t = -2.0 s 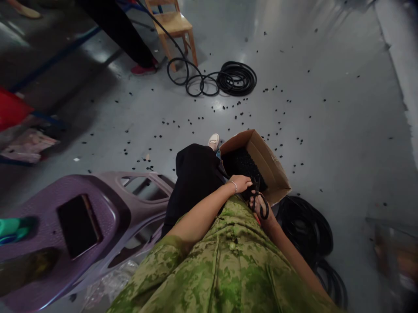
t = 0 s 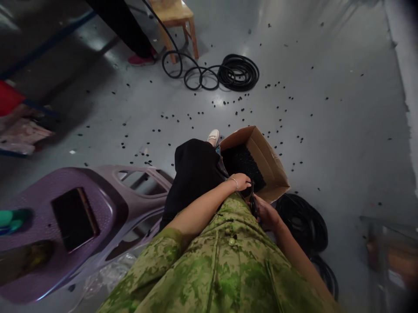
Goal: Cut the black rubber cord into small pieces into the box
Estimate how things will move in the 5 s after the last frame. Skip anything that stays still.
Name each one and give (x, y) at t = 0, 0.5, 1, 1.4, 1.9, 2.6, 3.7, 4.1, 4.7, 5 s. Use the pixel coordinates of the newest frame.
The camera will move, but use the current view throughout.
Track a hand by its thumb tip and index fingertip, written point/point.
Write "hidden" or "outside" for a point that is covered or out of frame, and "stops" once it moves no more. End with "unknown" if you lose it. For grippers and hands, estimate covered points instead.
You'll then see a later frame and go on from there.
left hand: (250, 185)/(250, 186) (250, 184)/(249, 185) (249, 183)/(248, 185) (250, 184)/(248, 186) (250, 183)/(247, 184) (249, 182)/(248, 181) (250, 177)/(250, 178) (251, 175)/(250, 175) (250, 179)/(249, 178) (250, 178)/(249, 178)
right hand: (256, 200)/(250, 195) (252, 206)/(246, 194) (249, 202)/(246, 194) (254, 208)/(247, 195) (253, 207)/(247, 194) (250, 203)/(248, 194) (252, 190)/(250, 188) (253, 194)/(250, 190) (249, 193)/(247, 189) (249, 193)/(246, 190)

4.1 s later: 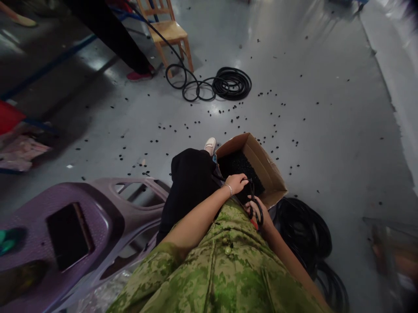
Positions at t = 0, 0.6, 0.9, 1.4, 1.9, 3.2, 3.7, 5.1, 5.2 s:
left hand: (247, 181)/(247, 181) (247, 185)/(246, 184) (246, 185)/(246, 184) (245, 186)/(244, 185) (246, 187)/(246, 186) stops

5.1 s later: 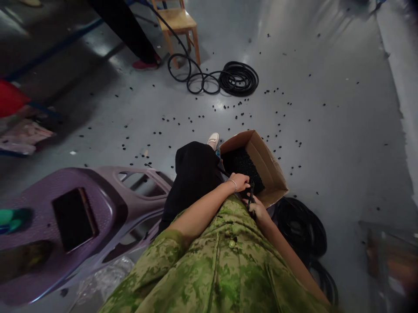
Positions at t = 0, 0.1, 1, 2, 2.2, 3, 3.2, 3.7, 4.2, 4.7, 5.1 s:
black-handled scissors: (251, 197) (250, 198) (252, 196) (252, 196) (251, 196) (251, 197) (251, 197) (253, 196) (267, 199) (268, 189) (267, 185)
left hand: (249, 185)/(246, 185) (249, 186)/(246, 186) (249, 184)/(246, 185) (248, 183)/(246, 184) (247, 182)/(245, 184) (246, 183)/(245, 184) (247, 184)/(246, 185) (247, 182)/(245, 182) (247, 184)/(246, 183) (251, 179)/(252, 177) (260, 187)/(257, 186)
right hand: (249, 207)/(244, 194) (249, 208)/(243, 194) (249, 206)/(248, 194) (246, 198)/(245, 198) unknown

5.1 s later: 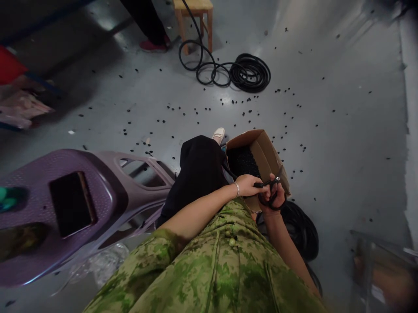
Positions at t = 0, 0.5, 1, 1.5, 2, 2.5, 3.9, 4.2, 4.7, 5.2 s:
black-handled scissors: (274, 189) (265, 185) (259, 190) (263, 189) (269, 198) (266, 192) hidden (256, 198) (254, 198) (257, 203)
black rubber cord: (259, 185) (255, 180) (254, 177) (255, 179) (257, 189) (256, 187) (254, 186) stops
left hand: (265, 189)/(261, 188) (258, 184)/(260, 184) (255, 180)/(262, 177) (253, 181)/(260, 179) (258, 194)/(267, 188) (257, 191)/(257, 192) (256, 194)/(251, 189) (258, 193)/(254, 190) (255, 191)/(255, 188) (253, 187)/(253, 186)
right hand: (279, 183)/(269, 175) (259, 186)/(263, 172) (254, 190)/(257, 175) (258, 188)/(260, 177) (270, 195)/(264, 189) (263, 192)/(260, 184) unknown

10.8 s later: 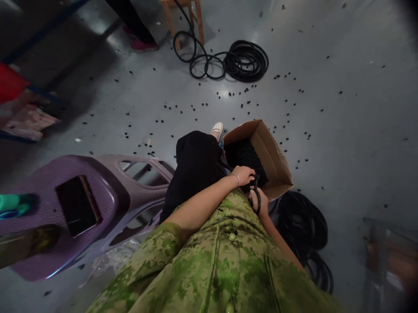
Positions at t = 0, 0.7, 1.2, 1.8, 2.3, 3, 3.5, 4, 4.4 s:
right hand: (252, 189)/(250, 187) (253, 192)/(252, 183) (258, 192)/(251, 186) (254, 201)/(249, 191) (252, 200)/(248, 185) (253, 201)/(249, 187) (252, 200)/(249, 187) (251, 199)/(250, 187) (255, 203)/(252, 188)

